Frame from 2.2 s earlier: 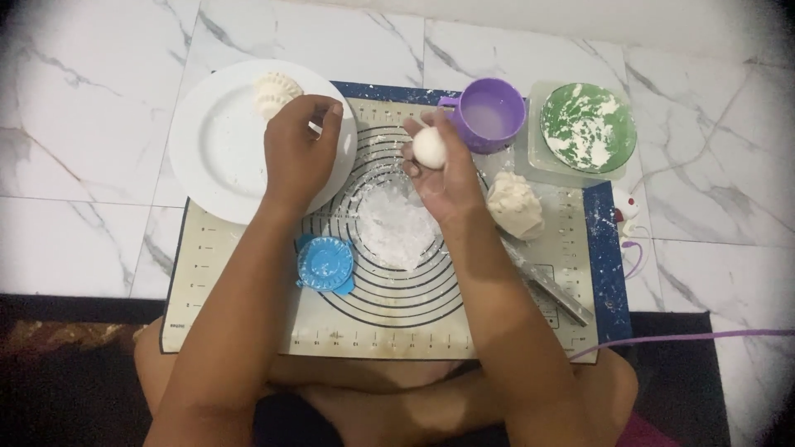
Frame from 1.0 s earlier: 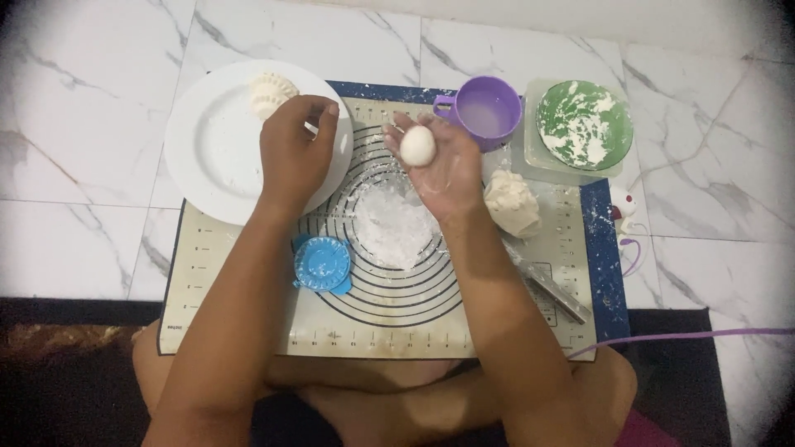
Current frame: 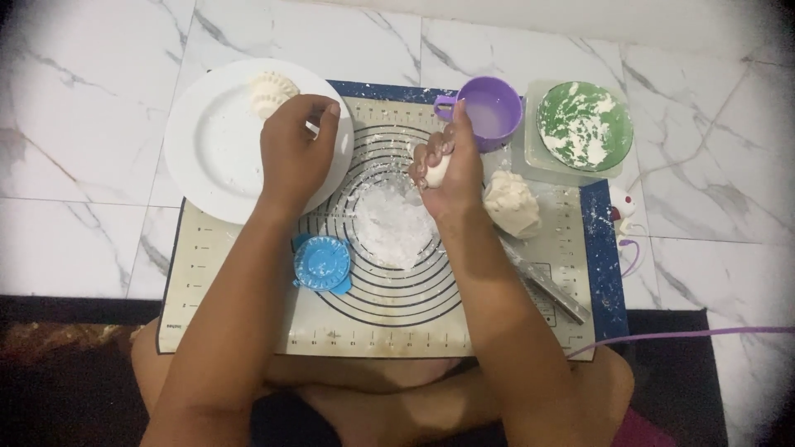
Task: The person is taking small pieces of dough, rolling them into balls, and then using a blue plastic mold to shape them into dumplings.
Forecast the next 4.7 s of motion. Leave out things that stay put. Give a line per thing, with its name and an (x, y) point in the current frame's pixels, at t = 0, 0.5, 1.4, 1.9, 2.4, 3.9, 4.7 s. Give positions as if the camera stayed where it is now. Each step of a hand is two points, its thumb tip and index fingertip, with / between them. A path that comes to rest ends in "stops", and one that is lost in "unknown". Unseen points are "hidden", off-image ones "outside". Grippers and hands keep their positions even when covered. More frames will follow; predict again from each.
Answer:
small piece of white dough: (437, 169) (431, 164) (438, 154) (438, 167) (387, 138) (373, 141) (389, 139)
left hand: (329, 108)/(334, 107) (329, 108)/(332, 106) (333, 109)/(337, 109) (344, 113)/(346, 114) (362, 122)/(393, 137) (386, 142)/(370, 114) (383, 136)/(366, 109)
right hand: (470, 102)/(452, 152) (451, 109)/(434, 142) (459, 110)/(438, 137) (468, 110)/(447, 150) (366, 158)/(383, 121) (366, 164)/(379, 120) (394, 136)/(410, 112)

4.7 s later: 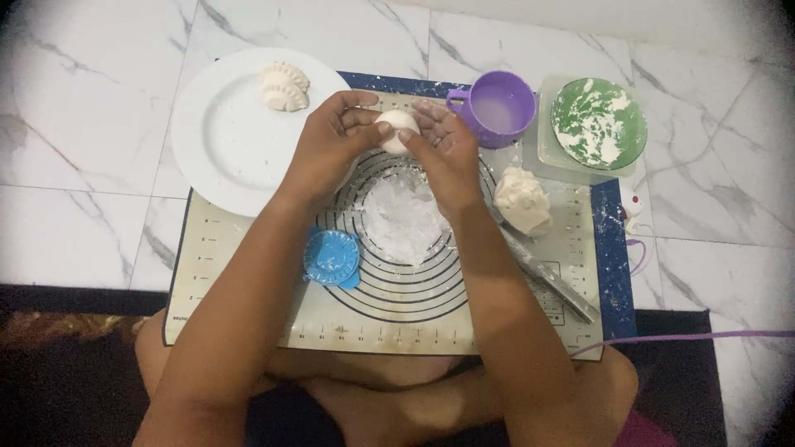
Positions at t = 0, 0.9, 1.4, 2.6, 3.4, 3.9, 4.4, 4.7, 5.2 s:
small piece of white dough: (396, 132) (395, 143) (403, 141) (399, 149) (397, 150) (401, 152) stops
left hand: (391, 128)/(374, 100) (393, 138)/(380, 108) (399, 140)/(386, 112) (396, 145)/(387, 118) stops
right hand: (402, 128)/(418, 104) (400, 127)/(400, 130) (406, 125)/(408, 126) (403, 127)/(401, 138) (398, 126)/(402, 138) (400, 131)/(402, 141) (404, 123)/(404, 134) (400, 130)/(401, 143) (403, 126)/(403, 137)

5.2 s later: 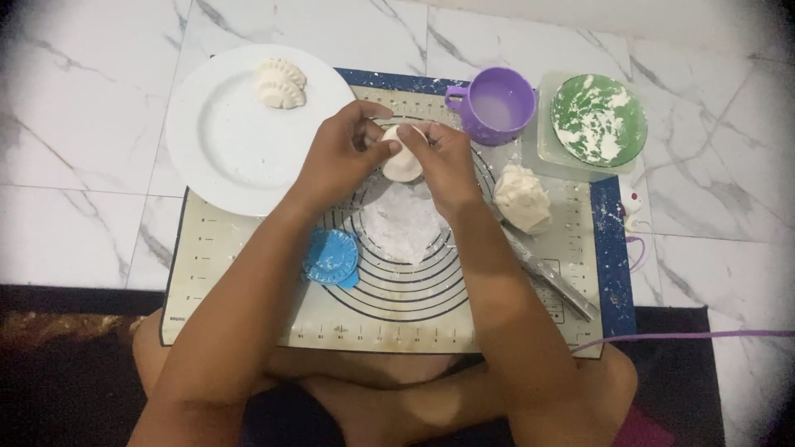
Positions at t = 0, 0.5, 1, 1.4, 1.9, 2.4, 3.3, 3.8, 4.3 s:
small piece of white dough: (404, 151) (401, 145) (399, 145) (399, 156) (395, 150) (400, 136) (411, 135) (395, 129) (396, 135)
left hand: (394, 147)/(386, 114) (390, 143)/(380, 110) (389, 142)/(377, 106) (391, 151)/(383, 116) (390, 146)/(380, 116) (388, 134)/(375, 105) (391, 137)/(378, 106) (385, 129)/(371, 96) (393, 131)/(380, 103)
right hand: (400, 124)/(401, 135) (400, 119)/(403, 131) (403, 120)/(404, 127) (391, 128)/(396, 143) (392, 131)/(397, 137) (393, 131)/(409, 114) (400, 128)/(418, 109) (401, 121)/(411, 112) (399, 126)/(408, 115)

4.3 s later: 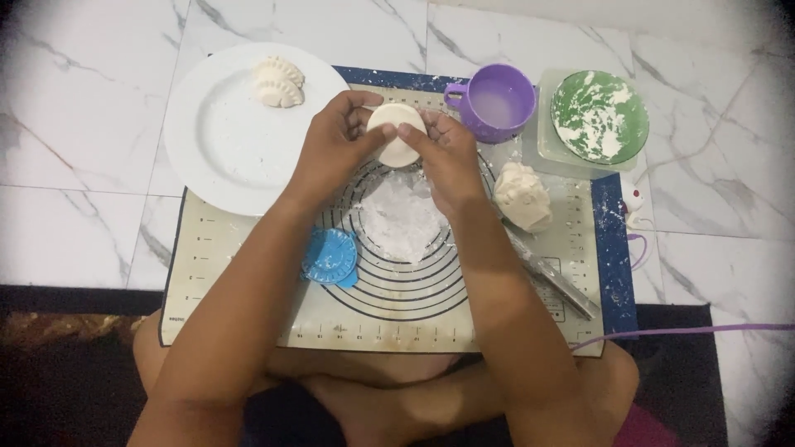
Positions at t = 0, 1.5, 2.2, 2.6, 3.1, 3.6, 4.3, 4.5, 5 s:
small piece of white dough: (396, 134) (399, 140) (403, 143) (406, 133) (402, 135) (401, 139) (405, 141) (414, 130) (407, 134)
right hand: (399, 126)/(408, 115) (399, 126)/(409, 118) (402, 129)/(415, 117) (410, 118)/(421, 104) (401, 126)/(416, 107) (395, 139)/(414, 111) (391, 141)/(414, 114) (403, 130)/(424, 107) (408, 123)/(421, 108)

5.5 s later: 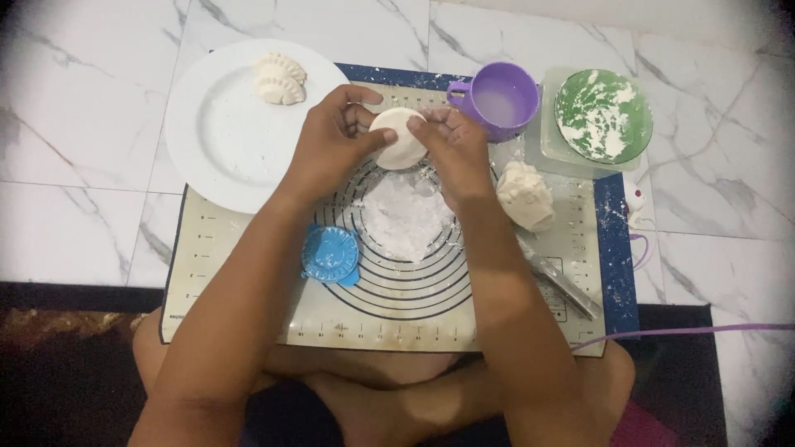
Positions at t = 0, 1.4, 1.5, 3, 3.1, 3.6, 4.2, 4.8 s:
right hand: (413, 121)/(420, 113) (423, 118)/(421, 106) (415, 126)/(414, 105) (428, 125)/(431, 110) (422, 135)/(431, 110) (420, 132)/(432, 105) (407, 132)/(408, 115) (411, 138)/(417, 113)

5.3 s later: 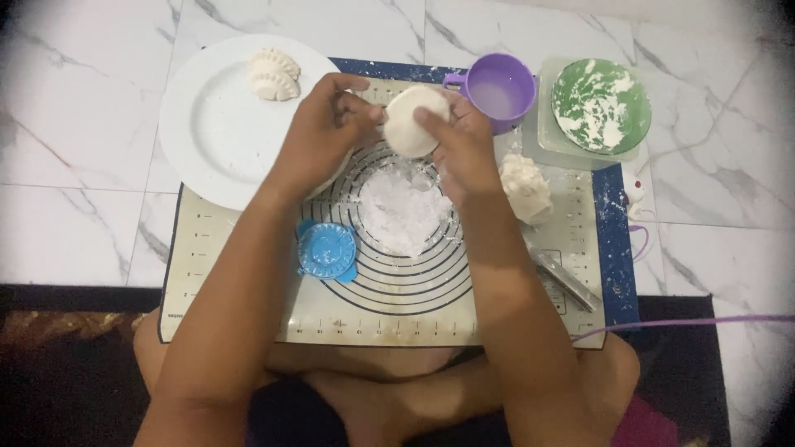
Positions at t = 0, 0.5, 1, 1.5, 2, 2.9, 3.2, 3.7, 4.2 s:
small piece of white dough: (416, 122) (440, 110) (448, 103) (467, 111) (448, 119) (431, 122) (424, 122) (414, 123) (400, 128)
blue plastic dumpling mold: (327, 250) (328, 260) (361, 233) (396, 140) (372, 113) (403, 113) (407, 116) (401, 128) (397, 131)
left hand: (380, 115)/(366, 87) (340, 259)/(365, 226) (350, 210)/(373, 203) (373, 156)/(380, 132) (349, 99)/(366, 100) (376, 121)/(387, 119) (382, 128)/(399, 124) (372, 114)/(397, 114) (402, 130)/(388, 115)
right hand: (423, 115)/(429, 91) (463, 96)/(461, 88) (471, 102)/(465, 81) (483, 98)/(496, 78) (470, 108)/(481, 82) (460, 110)/(461, 91) (449, 111)/(455, 92) (428, 114)/(438, 89) (409, 123)/(425, 96)

